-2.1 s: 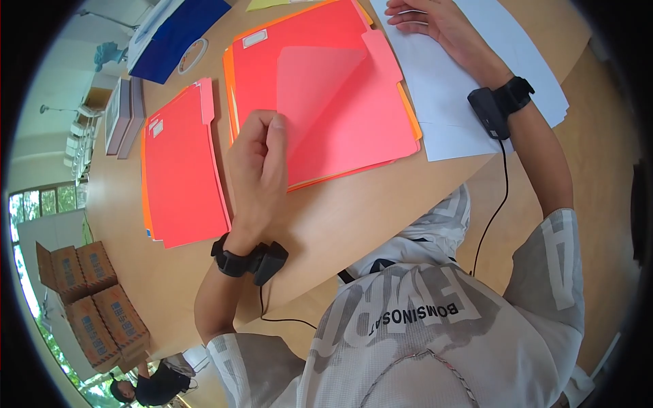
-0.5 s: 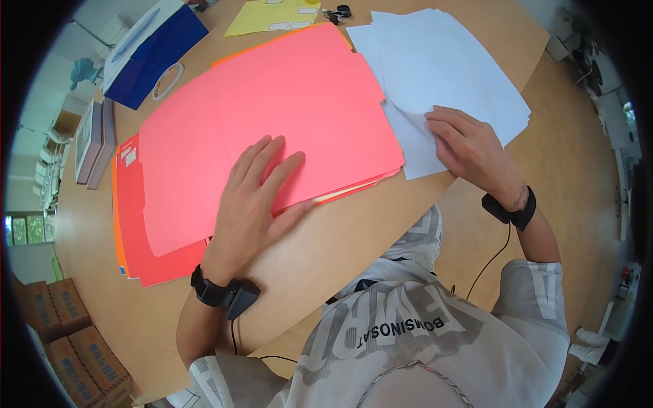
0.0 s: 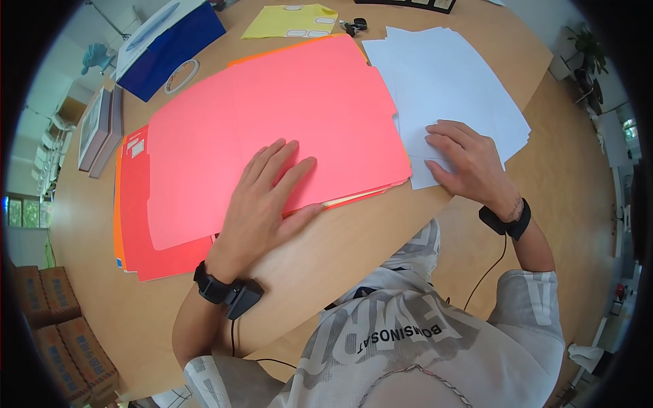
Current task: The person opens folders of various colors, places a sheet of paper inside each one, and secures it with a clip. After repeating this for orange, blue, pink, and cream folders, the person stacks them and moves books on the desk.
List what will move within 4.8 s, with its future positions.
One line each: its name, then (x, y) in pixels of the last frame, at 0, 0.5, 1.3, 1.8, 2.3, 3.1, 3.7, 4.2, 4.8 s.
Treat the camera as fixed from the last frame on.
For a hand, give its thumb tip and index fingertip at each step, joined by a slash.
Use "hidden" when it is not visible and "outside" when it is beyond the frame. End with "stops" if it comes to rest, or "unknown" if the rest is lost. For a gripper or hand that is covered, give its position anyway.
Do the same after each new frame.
white paper sheet: (454, 90) (454, 86) (316, 111) (310, 127) stops
small black clip: (349, 28) (349, 28) (349, 28) (349, 28) (349, 28) (350, 19) (310, 1) (244, 53) (263, 30)
left hand: (314, 207)/(309, 159) (313, 204)/(306, 162) (250, 157)/(242, 128) (275, 166)/(252, 133) (278, 168)/(260, 136) (283, 171)/(268, 150) (285, 173)/(267, 154) stops
right hand: (435, 153)/(435, 139) (472, 126)/(474, 118) (318, 190)/(313, 178) (314, 140)/(294, 107) (304, 143)/(282, 112) (326, 27)/(336, 14) outside/(302, 1) (232, 57)/(239, 50) (256, 32)/(263, 26)

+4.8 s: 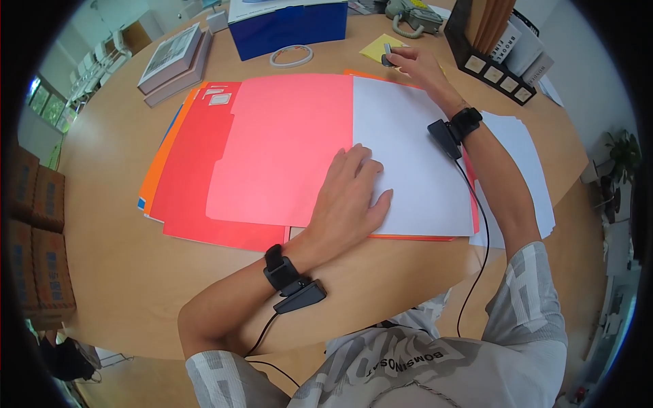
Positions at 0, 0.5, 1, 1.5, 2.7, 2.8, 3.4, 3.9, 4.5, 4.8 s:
red folder with pink inside: (306, 143) (306, 143) (306, 143) (321, 144) (374, 157) (351, 147) (191, 160) stops
orange folder: hidden hidden hidden hidden (506, 188) (506, 188) (506, 188) (506, 188) (451, 164) (398, 147)
small black clip: (388, 58) (461, 85) (457, 89) stops
left hand: (384, 194)/(375, 170) (386, 195)/(377, 172) (359, 202)/(359, 169) (284, 208)/(307, 188) (319, 144)/(306, 143) (292, 132)/(282, 123) (200, 155)/(188, 140) (414, 217)/(416, 177) (380, 168)/(377, 169) (302, 195)/(302, 209)
right hand: (388, 58)/(389, 54) (451, 83)/(458, 78) (412, 164)/(402, 134) (412, 162)/(402, 132) (468, 179)/(456, 157) (481, 170)/(472, 147) (487, 228)/(492, 201) (479, 230)/(487, 208) (457, 231)/(459, 205) (456, 230)/(459, 207)

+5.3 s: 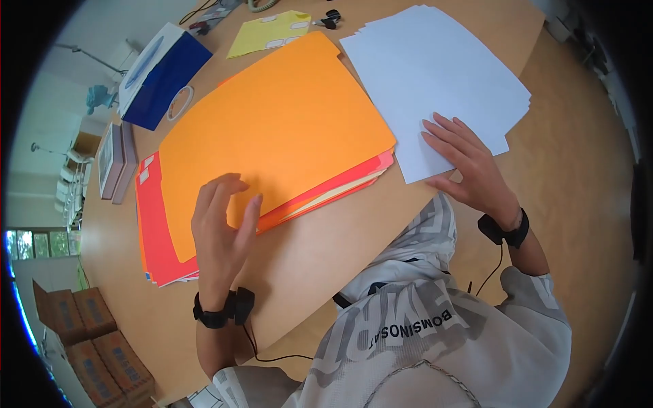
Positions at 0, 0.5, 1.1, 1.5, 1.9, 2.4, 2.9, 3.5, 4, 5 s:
orange folder: (286, 138) (286, 138) (286, 138) (286, 138) (286, 138) (286, 138) (286, 138) (286, 138) (286, 138) (219, 175)
white paper sheet: (434, 87) (421, 81) (267, 106) (274, 120) (286, 124) stops
small black clip: (328, 22) (328, 22) (328, 22) (328, 22) (328, 22) (312, 4) (226, 57) (224, 71) (299, 15) (336, 19)
left hand: (251, 200)/(243, 191) (259, 195)/(249, 177) (223, 182)/(215, 163) (254, 190)/(245, 171) (258, 193)/(244, 171) (257, 197)/(244, 173) (260, 200)/(246, 175) (261, 198)/(246, 173) (260, 198)/(248, 175) (208, 244)/(205, 219)
right hand: (430, 175)/(426, 136) (491, 145)/(493, 128) (301, 152)/(280, 145) (304, 180)/(288, 167) (300, 32)/(300, 15) (309, 1)/(312, 7) (221, 49)/(225, 54) (219, 72)/(228, 68) (292, 18)/(302, 13) (300, 119)/(278, 102)

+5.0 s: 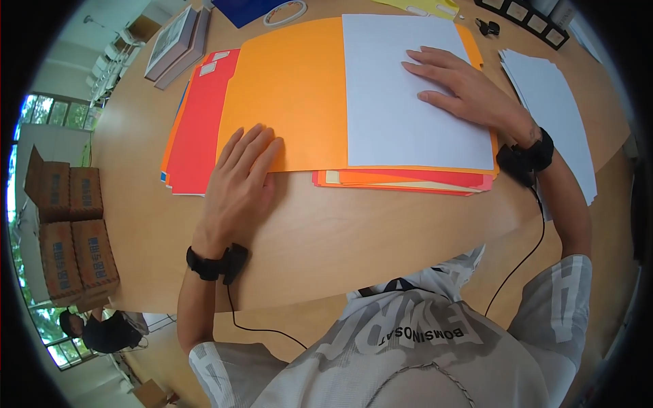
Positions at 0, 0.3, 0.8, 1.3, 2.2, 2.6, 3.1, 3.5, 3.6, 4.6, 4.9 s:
orange folder: (306, 102) (303, 75) (415, 103) (415, 103) (415, 103) (398, 132) (239, 129) (227, 174) stops
red folder with pink inside: hidden hidden hidden hidden hidden (404, 106) (404, 106) (404, 106) (404, 106) (364, 94) (376, 94)
left hand: (265, 169)/(279, 141) (283, 154)/(300, 144) (340, 110)/(322, 99) (347, 117)/(350, 91) (345, 122)/(348, 94) (337, 103)/(311, 81) (172, 100)/(173, 78) (248, 95)/(248, 67) (373, 162)/(387, 109) (236, 119)/(245, 138) (355, 161)/(343, 163)
right hand: (425, 95)/(410, 66) (422, 95)/(409, 66) (521, 95)/(508, 76) (454, 67)/(445, 51) (375, 48)/(371, 33) (409, 112)/(400, 84) (467, 70)/(455, 63) (474, 65)/(460, 66) (480, 65)/(464, 66) (463, 89)/(461, 67) (506, 77)/(500, 65)

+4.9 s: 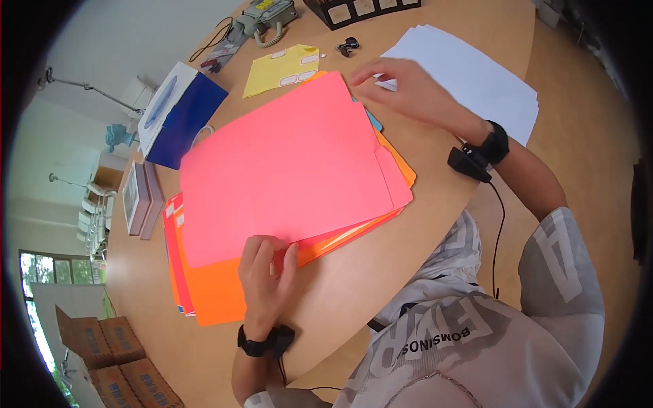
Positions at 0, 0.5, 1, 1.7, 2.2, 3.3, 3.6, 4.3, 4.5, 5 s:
white paper sheet: (474, 80) (460, 84) (454, 81) (451, 81) (424, 84) (321, 158) stops
small black clip: (344, 49) (344, 49) (344, 49) (344, 49) (344, 49) (344, 49) (344, 49) (351, 41) (287, 63) (253, 100)
left hand: (290, 246)/(283, 252) (292, 235)/(289, 242) (292, 235)/(289, 242) (294, 237)/(290, 242) (287, 235)/(284, 241) (297, 239)/(274, 214) (301, 241)/(278, 216) stops
right hand: (364, 93)/(358, 83) (425, 96)/(433, 82) (429, 94)/(436, 88) (426, 96)/(434, 91) (414, 79)/(428, 77) (312, 177)/(287, 158) (305, 175)/(281, 157) (339, 43)/(354, 37) (279, 56)/(286, 60) (246, 103)/(256, 99)

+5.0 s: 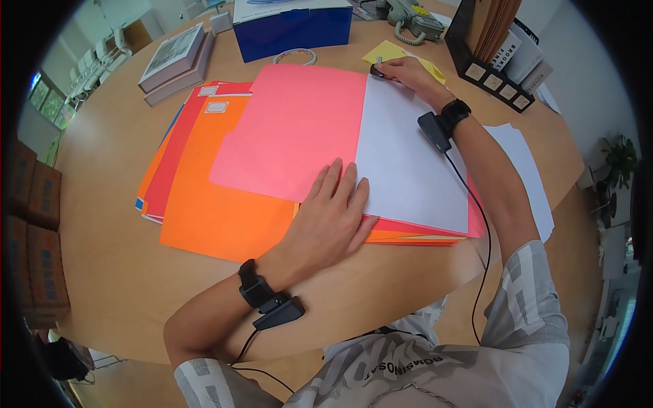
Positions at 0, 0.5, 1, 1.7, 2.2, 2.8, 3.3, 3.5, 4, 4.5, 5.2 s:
red folder with pink inside: (311, 133) (311, 133) (311, 133) (311, 133) (321, 123) (418, 167) (418, 167) (418, 167) (418, 167) (418, 167) (258, 135)
small black clip: (377, 69) (386, 71) (455, 80) (469, 102) stops
left hand: (368, 216)/(359, 183) (367, 217)/(359, 183) (366, 217)/(363, 181) (349, 205)/(350, 167) (301, 192)/(319, 176) (374, 203)/(398, 186) (375, 210)/(387, 178) (374, 210)/(385, 179) (375, 211)/(386, 179) (356, 175)/(333, 158) (174, 124)/(177, 122)
right hand: (374, 66)/(375, 70) (384, 68)/(384, 70) (448, 75)/(451, 78) (422, 164)/(414, 134) (419, 166)/(413, 136) (480, 160)/(472, 147) (458, 99)/(451, 89) (419, 87)/(415, 79) (399, 105)/(387, 93) (448, 171)/(435, 150) (474, 151)/(464, 134)

